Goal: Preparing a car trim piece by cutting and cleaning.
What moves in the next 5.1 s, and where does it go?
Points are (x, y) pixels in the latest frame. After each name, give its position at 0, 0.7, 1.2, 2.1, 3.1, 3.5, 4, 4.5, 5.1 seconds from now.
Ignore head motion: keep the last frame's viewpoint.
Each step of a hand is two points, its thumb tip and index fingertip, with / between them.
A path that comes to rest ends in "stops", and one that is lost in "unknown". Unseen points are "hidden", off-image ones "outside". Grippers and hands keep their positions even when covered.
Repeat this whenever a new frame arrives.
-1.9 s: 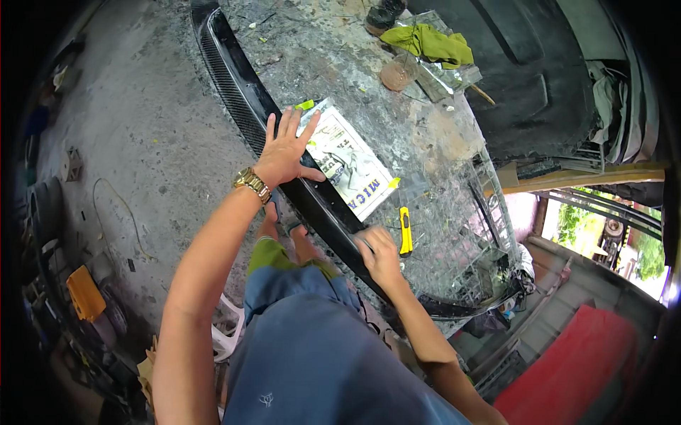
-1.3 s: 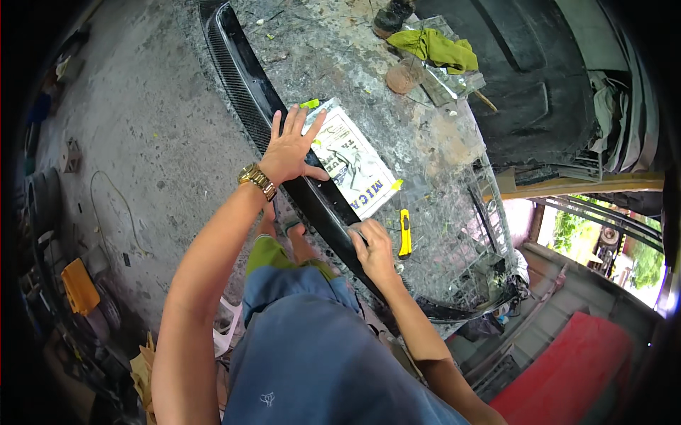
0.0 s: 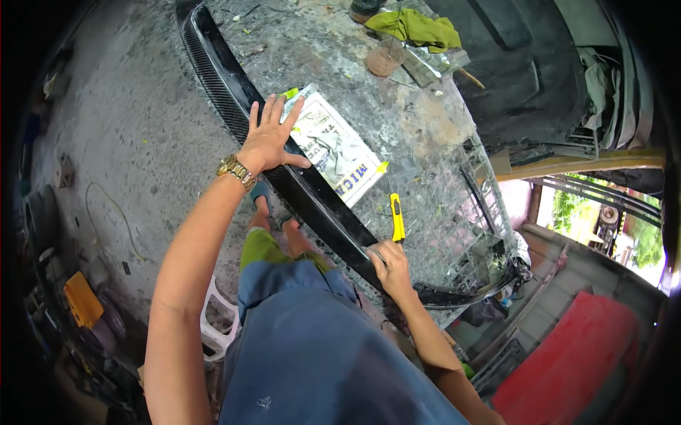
yellow utility knife: (397, 217) (397, 217) (397, 217) (397, 217) (397, 217) (397, 217) (397, 217) (393, 204) (427, 203)
small grey sandpaper piece: (371, 251) (371, 249) (376, 256) (371, 251) (374, 254) (366, 248) (409, 215) (417, 206) (428, 194)
right hand: (367, 249)/(368, 245) (374, 252)/(375, 248) (375, 257)/(376, 254) (374, 255)/(375, 249) (374, 256)/(374, 250) (369, 250)/(369, 244) (407, 218)/(415, 207) (383, 202)/(395, 197) (423, 190)/(435, 188)

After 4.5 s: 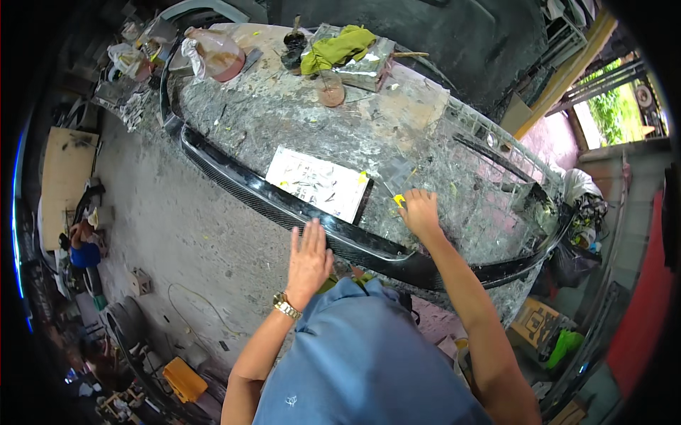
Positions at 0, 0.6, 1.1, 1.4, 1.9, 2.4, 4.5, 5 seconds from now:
yellow utility knife: (402, 204) (422, 188) (444, 286) (361, 321) (356, 325) (337, 314) hidden hidden
small grey sandpaper piece: (432, 195) (432, 179) (435, 190) stops
left hand: (331, 249)/(319, 225) (374, 283)/(390, 252) (260, 192)/(266, 173) (311, 224)/(311, 223) (306, 217)/(336, 186) unknown
right hand: (399, 207)/(407, 197) (420, 178)/(430, 170) (475, 252)/(482, 251) (391, 282)/(386, 282) (392, 275)/(382, 281) (368, 264)/(358, 274) (339, 255)/(335, 263) (338, 256)/(332, 265)

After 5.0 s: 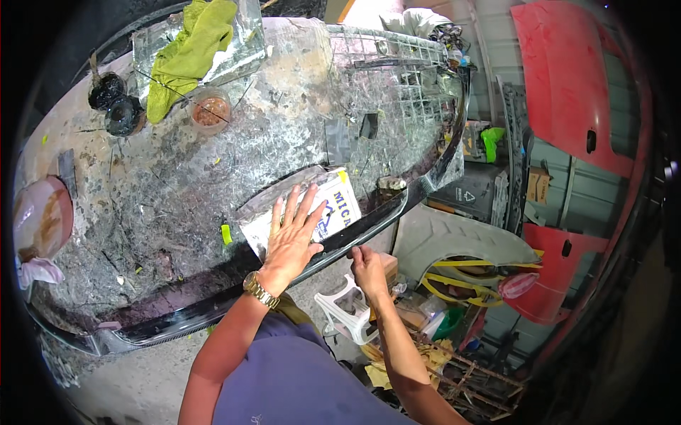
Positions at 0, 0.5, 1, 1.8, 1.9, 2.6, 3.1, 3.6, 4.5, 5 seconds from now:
yellow utility knife: hidden (367, 309) (364, 315) (354, 326) (352, 327) (348, 326) (345, 325) hidden hidden (384, 291)
right hand: (357, 242)/(355, 251) (351, 246)/(348, 255) (344, 250)/(343, 259) (332, 260)/(332, 269) (328, 262)/(328, 270) (308, 273)/(311, 282) (325, 260)/(326, 269) (351, 244)/(350, 252) (360, 237)/(360, 244) (374, 228)/(373, 237)

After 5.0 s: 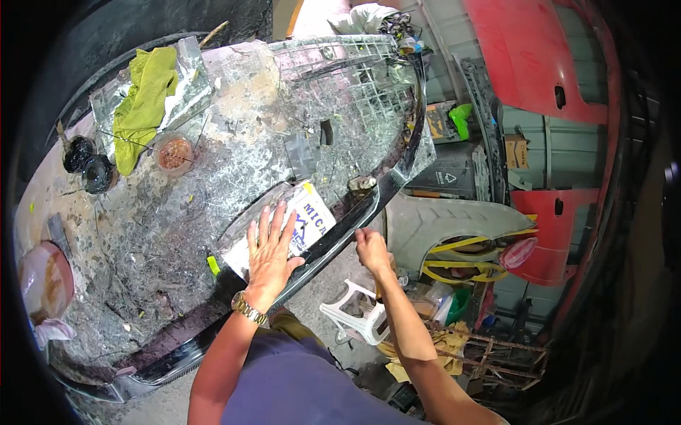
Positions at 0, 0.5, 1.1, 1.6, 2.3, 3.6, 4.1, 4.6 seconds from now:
right hand: (354, 230)/(356, 239) (351, 234)/(352, 242) (360, 224)/(361, 234) (360, 227)/(362, 235) (358, 229)/(360, 237) (359, 226)/(361, 234) (372, 211)/(373, 220) (368, 216)/(370, 224)

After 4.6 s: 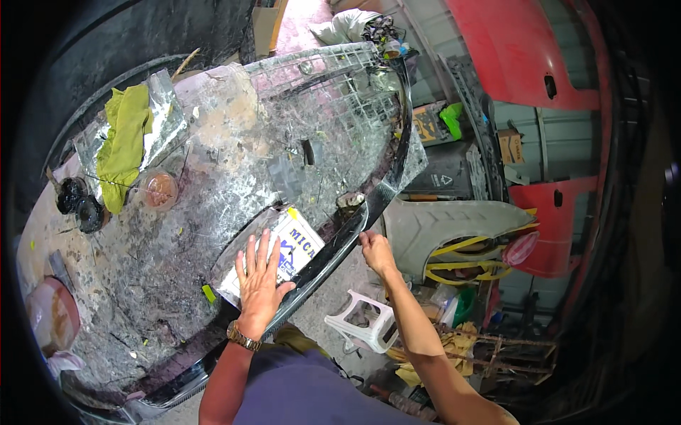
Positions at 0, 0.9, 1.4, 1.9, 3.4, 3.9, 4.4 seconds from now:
yellow utility knife: hidden hidden (375, 299) (371, 246) (427, 230) hidden hidden
small white rag: hidden hidden hidden (202, 319) (302, 173) (256, 278) (259, 278)
right hand: (359, 233)/(362, 241) (362, 229)/(364, 237) (360, 246)/(352, 253) (324, 216)/(316, 214) (400, 202)/(398, 206) (362, 213)/(366, 212) (364, 218)/(362, 218)

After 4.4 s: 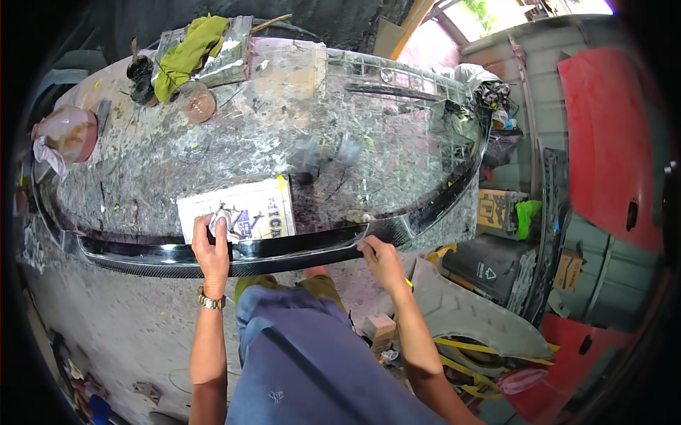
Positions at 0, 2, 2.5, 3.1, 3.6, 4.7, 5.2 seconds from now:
yellow utility knife: hidden hidden hidden hidden (405, 294) hidden (426, 273)
small white rag: (223, 223) (227, 224) (229, 225) (228, 224) (229, 223) (237, 247) (396, 209)
left hand: (220, 218)/(214, 215) (222, 219)/(216, 215) (221, 218)/(216, 214) (223, 220)/(216, 215) (224, 219)/(217, 214) (240, 253)/(237, 243) (392, 198)/(391, 189)
right hand: (363, 243)/(362, 243) (365, 238)/(366, 245) (361, 240)/(365, 246) (363, 242)/(364, 244) (358, 246)/(362, 249) (389, 238)/(384, 244) (418, 240)/(414, 237)

